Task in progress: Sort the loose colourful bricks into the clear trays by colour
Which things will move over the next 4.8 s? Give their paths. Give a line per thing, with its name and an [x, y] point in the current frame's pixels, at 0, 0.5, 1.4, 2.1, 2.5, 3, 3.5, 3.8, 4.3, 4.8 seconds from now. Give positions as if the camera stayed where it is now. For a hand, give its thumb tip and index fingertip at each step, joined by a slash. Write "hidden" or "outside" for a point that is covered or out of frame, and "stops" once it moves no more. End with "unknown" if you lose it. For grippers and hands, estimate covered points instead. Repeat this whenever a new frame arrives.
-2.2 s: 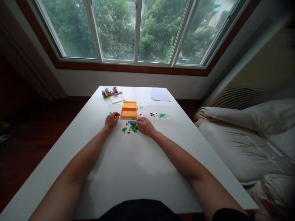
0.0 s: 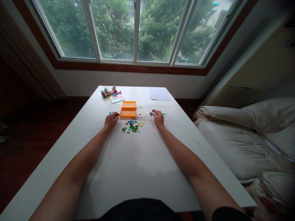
small brown brick: hidden hidden hidden [138, 120] [153, 112] hidden hidden hidden hidden hidden
small green brick: hidden hidden hidden hidden hidden [139, 125] [140, 125] [146, 118] [162, 112] hidden
left hand: [119, 117]/[120, 116] [121, 118]/[123, 118] [131, 121]/[130, 121] [134, 122]/[134, 122] [129, 123]/[130, 123] [128, 122]/[128, 123] [126, 121]/[126, 122] [125, 120]/[125, 121] [125, 122]/[126, 122] [127, 123]/[128, 122]
right hand: [155, 111]/[153, 110] [149, 115]/[146, 113] [140, 120]/[139, 120] [138, 121]/[138, 121] [152, 113]/[152, 112] [141, 126]/[140, 126] [142, 127]/[141, 127] [147, 118]/[147, 118] [164, 111]/[163, 111] [155, 114]/[154, 114]

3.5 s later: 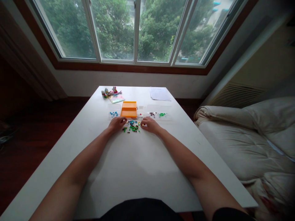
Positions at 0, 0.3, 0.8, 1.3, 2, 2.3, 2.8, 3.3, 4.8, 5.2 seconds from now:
small green brick: [141, 125] [147, 118] [163, 112] hidden hidden hidden hidden hidden hidden hidden
small blue brick: hidden hidden hidden [129, 122] [125, 121] [123, 119] [113, 112] hidden hidden hidden
small blue brick: hidden hidden hidden hidden hidden hidden hidden [130, 123] [118, 114] [114, 114]
left hand: [126, 121]/[126, 122] [126, 120]/[126, 121] [125, 122]/[127, 122] [127, 123]/[129, 122] [125, 121]/[125, 121] [124, 120]/[124, 120] [115, 113]/[114, 111] [129, 125]/[131, 125] [118, 114]/[118, 112] [115, 112]/[114, 111]
right hand: [143, 127]/[141, 127] [148, 118]/[147, 118] [164, 111]/[163, 111] [155, 114]/[154, 114] [153, 114]/[151, 115] [152, 115]/[151, 115] [152, 115]/[150, 115] [151, 116]/[150, 116] [140, 132]/[142, 132] [140, 129]/[142, 129]

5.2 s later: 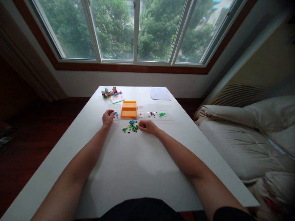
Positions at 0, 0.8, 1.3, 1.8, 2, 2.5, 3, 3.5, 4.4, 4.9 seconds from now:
small green brick: [139, 126] [163, 112] hidden hidden hidden hidden hidden hidden hidden hidden
small brown brick: hidden hidden hidden hidden [139, 124] [140, 123] [140, 123] [139, 123] [156, 112] hidden
left hand: [115, 112]/[114, 111] [119, 116]/[121, 114] [120, 117]/[122, 115] stops
right hand: [140, 128]/[142, 128] [164, 109]/[164, 111] [148, 115]/[148, 115] [140, 124]/[137, 124] [141, 125]/[139, 125] [141, 125]/[140, 124] [140, 123]/[140, 123] [140, 125]/[139, 124] [156, 112]/[156, 111] [142, 120]/[140, 120]

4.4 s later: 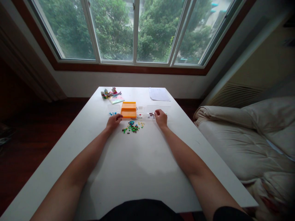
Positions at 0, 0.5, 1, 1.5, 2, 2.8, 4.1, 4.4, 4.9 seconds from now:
right hand: [156, 113]/[155, 112] [142, 121]/[140, 120] [138, 121]/[135, 121] [140, 122]/[137, 120] [137, 121]/[133, 120] [134, 121]/[132, 121] [136, 121]/[136, 122] stops

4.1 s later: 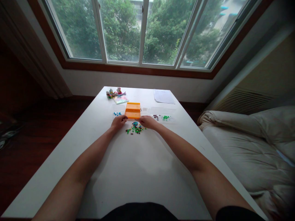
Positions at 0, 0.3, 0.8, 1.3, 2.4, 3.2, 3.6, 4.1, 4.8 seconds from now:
small yellow brick: hidden hidden [139, 123] [137, 123] [137, 111] hidden hidden hidden hidden
small blue brick: hidden hidden hidden hidden hidden hidden [133, 122] [131, 119] [119, 115]
left hand: [126, 120]/[128, 119] [126, 120]/[128, 119] [126, 120]/[128, 120] [126, 120]/[128, 120] [126, 120]/[128, 120] [129, 122]/[130, 121] [133, 122]/[134, 122] [130, 120]/[131, 120] [120, 114]/[119, 115]
right hand: [141, 123]/[141, 124] [141, 123]/[140, 124] [141, 123]/[141, 124] [138, 126]/[138, 126] [138, 111]/[138, 111] [137, 123]/[137, 123] [136, 123]/[136, 123] [138, 122]/[136, 122] [142, 123]/[139, 124]

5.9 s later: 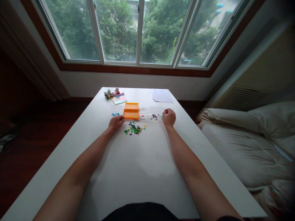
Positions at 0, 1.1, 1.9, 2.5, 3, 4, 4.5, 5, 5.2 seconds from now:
small brown brick: hidden [130, 124] [129, 124] [142, 114] [152, 115] hidden hidden hidden hidden
left hand: [124, 120]/[124, 120] [126, 122]/[126, 122] [126, 122]/[126, 122] [126, 122]/[126, 122] [128, 123]/[129, 121] [132, 123]/[133, 122] [134, 123]/[135, 125] [136, 122]/[137, 123] [137, 122]/[137, 124]
right hand: [166, 112]/[165, 111] [132, 126]/[131, 125] [131, 127]/[129, 125] [143, 116]/[140, 114] [154, 113]/[152, 116] [145, 117]/[145, 119] stops

